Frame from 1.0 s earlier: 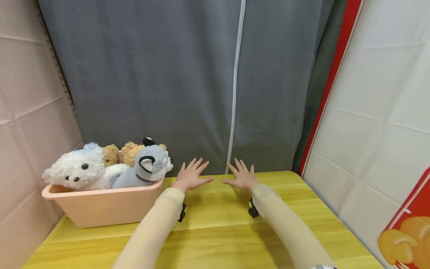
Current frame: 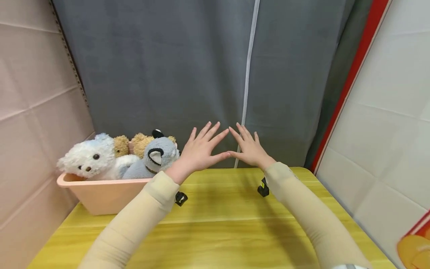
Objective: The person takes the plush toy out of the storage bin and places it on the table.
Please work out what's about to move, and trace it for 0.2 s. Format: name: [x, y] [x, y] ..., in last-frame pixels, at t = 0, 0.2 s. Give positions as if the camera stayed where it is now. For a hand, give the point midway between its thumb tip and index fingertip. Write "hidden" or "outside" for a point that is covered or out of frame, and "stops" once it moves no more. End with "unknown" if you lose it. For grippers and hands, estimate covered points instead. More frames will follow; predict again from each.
left hand: [228, 143] [219, 140]

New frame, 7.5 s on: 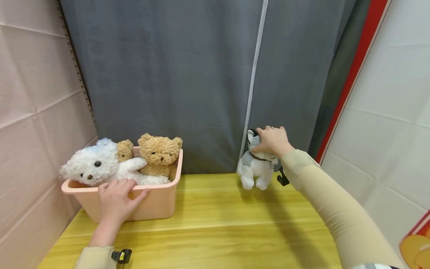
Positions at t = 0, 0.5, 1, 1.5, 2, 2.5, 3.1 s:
right hand: [257, 141] [254, 153] [247, 154] [252, 146] [248, 141] [216, 138] [176, 141]

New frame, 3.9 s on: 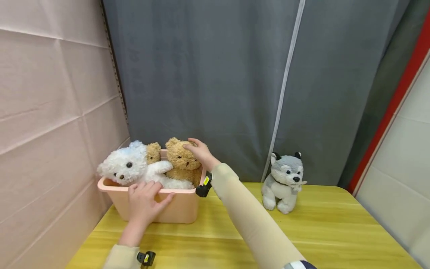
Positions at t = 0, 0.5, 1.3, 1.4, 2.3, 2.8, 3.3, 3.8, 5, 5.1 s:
right hand: [184, 142] [180, 151] [179, 154] [179, 154] [180, 155] [180, 154] [180, 151] [183, 144] stops

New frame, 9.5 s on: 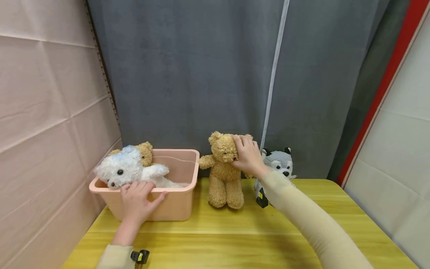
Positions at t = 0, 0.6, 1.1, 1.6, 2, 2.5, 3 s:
brown teddy bear: [226, 170] [225, 178] stops
right hand: [231, 149] [230, 163] [230, 164] [227, 165] [230, 174] [206, 162] [138, 169]

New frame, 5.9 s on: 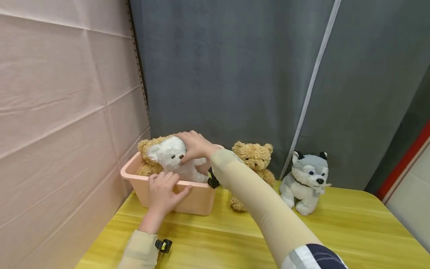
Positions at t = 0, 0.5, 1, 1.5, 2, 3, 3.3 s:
white teddy bear: [176, 159] [176, 158] [174, 157] [175, 157] [180, 158] [180, 146] [183, 135]
right hand: [175, 150] [179, 145] [178, 158] [181, 158] [183, 164] [181, 140] [187, 125]

